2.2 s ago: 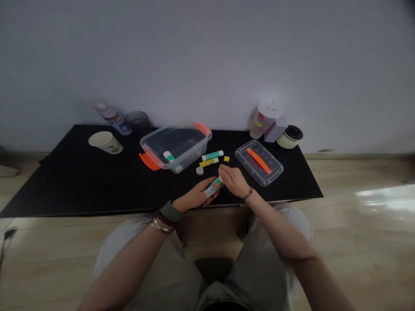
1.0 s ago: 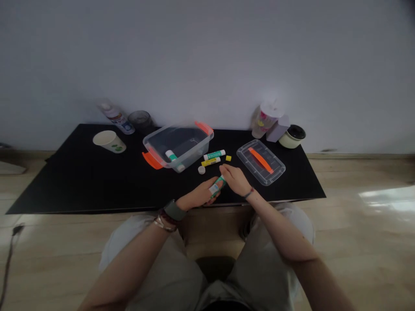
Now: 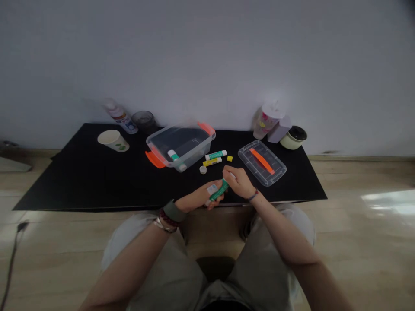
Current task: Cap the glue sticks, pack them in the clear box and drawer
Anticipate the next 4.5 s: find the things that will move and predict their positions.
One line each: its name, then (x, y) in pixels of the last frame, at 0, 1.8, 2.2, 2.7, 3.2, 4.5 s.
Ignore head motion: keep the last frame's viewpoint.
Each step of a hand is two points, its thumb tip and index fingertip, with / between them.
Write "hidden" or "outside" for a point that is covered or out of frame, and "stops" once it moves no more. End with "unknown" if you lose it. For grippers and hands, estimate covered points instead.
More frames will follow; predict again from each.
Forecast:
green and white glue stick: (220, 190) hidden (178, 155) stops
green and white glue stick: (216, 155) (216, 155) (216, 155) (216, 155) (213, 157) (229, 157)
white glue stick cap: (203, 169) (203, 169) (203, 169) (204, 172) (205, 168) (217, 169)
right hand: (223, 172)/(227, 182) (217, 179)/(219, 183) (222, 171)/(223, 172) (221, 163)/(219, 161) (219, 153)/(217, 155) (222, 167)/(233, 147)

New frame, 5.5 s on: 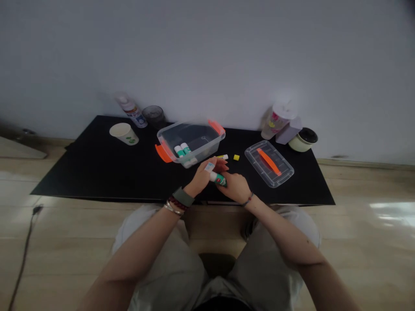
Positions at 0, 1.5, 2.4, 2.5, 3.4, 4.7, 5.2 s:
green and white glue stick: (220, 180) (227, 172) (228, 171) (228, 173) (220, 160) (192, 147) (193, 148)
white glue stick cap: hidden (222, 163) (221, 165) (221, 165) (211, 147) (192, 142) (191, 143)
left hand: (217, 156)/(225, 166) (227, 159)/(228, 164) (227, 165)/(227, 162) (228, 166)/(227, 163) (216, 153)/(210, 141) (192, 149)/(191, 143) (211, 166)/(212, 162)
right hand: (218, 184)/(220, 178) (219, 179)/(224, 181) (224, 177)/(226, 172) (223, 180)/(225, 178) (221, 174)/(223, 165) (218, 184)/(217, 178) (228, 169)/(227, 166)

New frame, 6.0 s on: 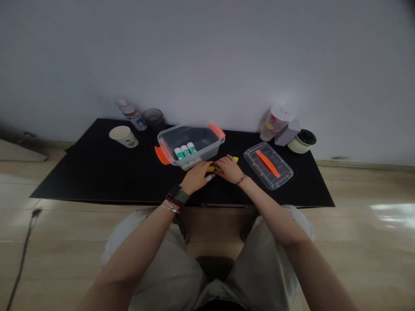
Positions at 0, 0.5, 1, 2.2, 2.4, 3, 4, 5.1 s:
yellow glue stick: (213, 168) (219, 166) (218, 166) (222, 175) (223, 178) (223, 175) (228, 176) (202, 139)
yellow glue stick cap: (235, 159) (234, 160) (232, 153) (229, 166) (229, 171) hidden (232, 170) (201, 129)
left hand: (214, 175)/(214, 164) (219, 169)/(217, 170) (222, 171)/(217, 170) (223, 167)/(227, 179) (226, 172)/(228, 182) (228, 171)/(226, 181) (231, 176)/(226, 184) (202, 138)/(194, 129)
right hand: (216, 172)/(213, 167) (235, 163)/(232, 155) (231, 154)/(234, 152) (228, 163)/(229, 166) (227, 164)/(232, 170) (226, 160)/(232, 169) (230, 161)/(227, 165) (236, 156)/(234, 152)

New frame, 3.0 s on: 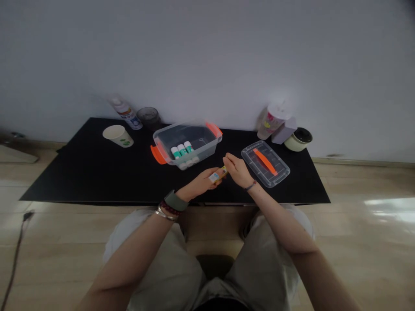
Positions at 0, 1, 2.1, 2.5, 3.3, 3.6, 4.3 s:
yellow glue stick: (220, 174) (225, 175) (199, 138) (208, 146) (238, 174) stops
yellow glue stick cap: hidden (230, 169) (198, 128) (207, 137) (238, 167) stops
clear box with orange latches: (187, 145) (187, 145) (187, 145) (187, 145) (187, 145) (188, 145) (219, 161)
left hand: (226, 170)/(223, 180) (228, 175)/(224, 183) (199, 136)/(191, 128) unknown
right hand: (224, 159)/(229, 167) (227, 160)/(224, 164) (234, 155)/(231, 150) (236, 153)/(233, 148) (242, 152)/(237, 151) (246, 151)/(242, 152) (249, 152)/(251, 153)

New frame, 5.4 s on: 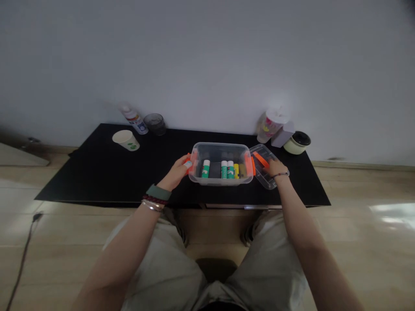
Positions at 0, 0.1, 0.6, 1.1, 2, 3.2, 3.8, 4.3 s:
clear lid with orange handle: (267, 166) (266, 166) (276, 162) (283, 146) (221, 157) stops
left hand: (196, 161)/(196, 157) (197, 161)/(197, 158) (197, 162)/(197, 158) (196, 161)/(197, 158) (191, 156)/(195, 158) (199, 151)/(199, 140) (199, 151)/(194, 142) (193, 158)/(191, 151)
right hand: (264, 168)/(268, 163) (265, 168)/(268, 164) (276, 166)/(280, 164) (271, 149)/(273, 144) (230, 160)/(228, 154) (231, 155)/(234, 144) (240, 150)/(239, 144) (247, 158)/(247, 155)

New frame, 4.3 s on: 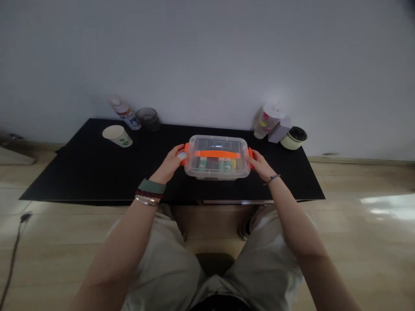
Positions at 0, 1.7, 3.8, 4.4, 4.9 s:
clear box with orange latches: (217, 161) (221, 154) stops
clear lid with orange handle: (217, 155) (221, 148) stops
white drawer: (244, 202) (244, 202) (254, 201) (253, 211) (250, 213)
left hand: (188, 154)/(187, 147) (197, 150)/(189, 138) (207, 204)/(214, 203) (208, 219)/(217, 211) (210, 225)/(215, 221)
right hand: (244, 154)/(244, 151) (244, 150)/(246, 145) (246, 199)/(246, 201) unknown

